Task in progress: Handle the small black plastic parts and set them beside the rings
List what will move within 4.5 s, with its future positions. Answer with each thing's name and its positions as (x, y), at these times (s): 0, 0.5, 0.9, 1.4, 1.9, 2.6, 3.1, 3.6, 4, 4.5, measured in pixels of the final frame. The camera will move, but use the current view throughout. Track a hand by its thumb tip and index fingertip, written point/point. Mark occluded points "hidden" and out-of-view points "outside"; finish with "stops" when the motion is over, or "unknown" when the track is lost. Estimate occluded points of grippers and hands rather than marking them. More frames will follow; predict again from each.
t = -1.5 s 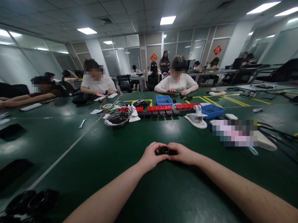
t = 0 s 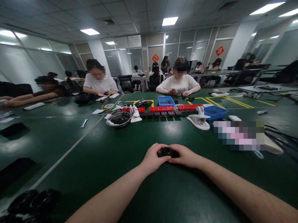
small black threaded plastic part: (165, 153) (166, 154) (163, 154) (165, 154) (161, 151) (113, 157) (74, 167) (65, 174) (56, 180) (56, 180)
small black plastic ring nut: (167, 151) (167, 151) (169, 150) (174, 145) (175, 149) (174, 154) (172, 156) (173, 155) (173, 156) (167, 152)
left hand: (170, 158)/(170, 149) (170, 159)/(168, 144) (167, 158)/(165, 151) (170, 160)/(167, 151) (167, 156)/(165, 149) (116, 167)/(116, 157) (76, 177)/(72, 171) unknown
right hand: (170, 161)/(167, 154) (171, 162)/(164, 150) (167, 156)/(165, 148) (173, 148)/(175, 143) (172, 152)/(171, 149) (170, 160)/(171, 154) (168, 163)/(171, 155) (168, 163)/(171, 155) (173, 149)/(172, 147) (177, 141)/(174, 137)

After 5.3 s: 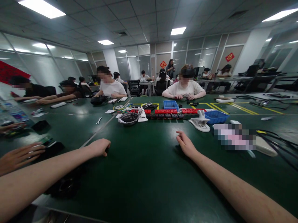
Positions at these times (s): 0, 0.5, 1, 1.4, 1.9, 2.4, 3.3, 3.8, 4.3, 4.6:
small black plastic ring nut: (107, 149) (74, 141) (79, 152) (80, 154) (80, 154) (81, 156) stops
round black plastic fitting with ring: (67, 187) (67, 187) (67, 187) (67, 187) (67, 187) (67, 187) (82, 200) (152, 161) (172, 146) (171, 143)
left hand: (107, 153)/(109, 148) (78, 145)/(79, 138) (79, 156)/(83, 149) (81, 158)/(85, 152) (81, 157)/(85, 149) (54, 194)/(46, 184) (91, 202)/(81, 199) (159, 169)/(151, 159) (176, 154)/(167, 139) (173, 149)/(171, 134)
right hand: (177, 137)/(176, 132) (177, 136)/(176, 132) (176, 136)/(176, 133) (176, 137)/(175, 133) (177, 136)/(175, 134) (176, 137)/(174, 134) (175, 138)/(173, 137) (176, 138)/(174, 135) (177, 135)/(175, 132) (176, 146)/(171, 138)

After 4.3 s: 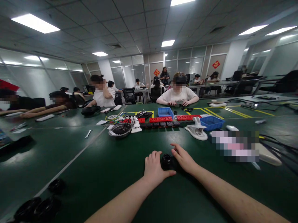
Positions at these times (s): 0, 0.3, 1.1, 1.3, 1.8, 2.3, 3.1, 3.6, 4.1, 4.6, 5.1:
left hand: (173, 171)/(162, 153) (169, 166)/(166, 147) (169, 166)/(166, 155) (169, 163)/(163, 154) (170, 169)/(170, 157) (171, 169)/(169, 157) (169, 166)/(165, 156) (171, 169)/(170, 154) (170, 168)/(170, 157) (170, 164)/(166, 155) (171, 170)/(168, 158)
right hand: (172, 148)/(170, 144) (172, 161)/(166, 151) (167, 168)/(171, 162) (167, 164)/(170, 161) (172, 171)/(166, 161) (171, 171)/(166, 162) (165, 169)/(165, 158) (170, 171)/(166, 162) (170, 171)/(167, 163) (164, 166)/(169, 160) (171, 173)/(165, 163)

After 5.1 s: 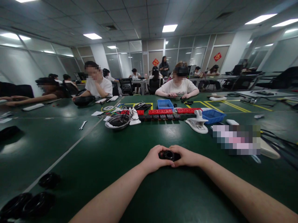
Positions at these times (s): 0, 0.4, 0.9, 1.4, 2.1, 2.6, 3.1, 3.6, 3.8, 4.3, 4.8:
left hand: (173, 165)/(170, 152) (175, 165)/(171, 152) (174, 163)/(170, 151) (172, 161)/(170, 150) (174, 163)/(171, 150) (174, 163)/(171, 151) (171, 158)/(167, 148) (174, 164)/(171, 151) (174, 164)/(172, 152) (174, 164)/(171, 151) (173, 162)/(169, 151)
right hand: (173, 167)/(167, 157) (173, 166)/(167, 158) (171, 166)/(169, 156) (168, 165)/(166, 153) (172, 164)/(167, 157) (172, 164)/(168, 157) (166, 161)/(170, 154) (173, 166)/(167, 157) (172, 166)/(167, 157) (172, 166)/(168, 157) (169, 165)/(169, 156)

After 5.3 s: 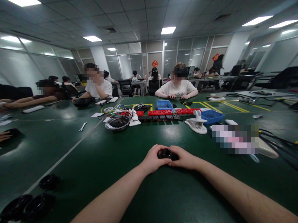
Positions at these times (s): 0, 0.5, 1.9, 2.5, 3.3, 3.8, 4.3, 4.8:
right hand: (169, 165)/(166, 155) (171, 164)/(167, 157) (166, 160)/(170, 156) (171, 163)/(167, 158) (171, 165)/(171, 157) (166, 166)/(168, 156) (171, 164)/(168, 159) (171, 164)/(168, 159)

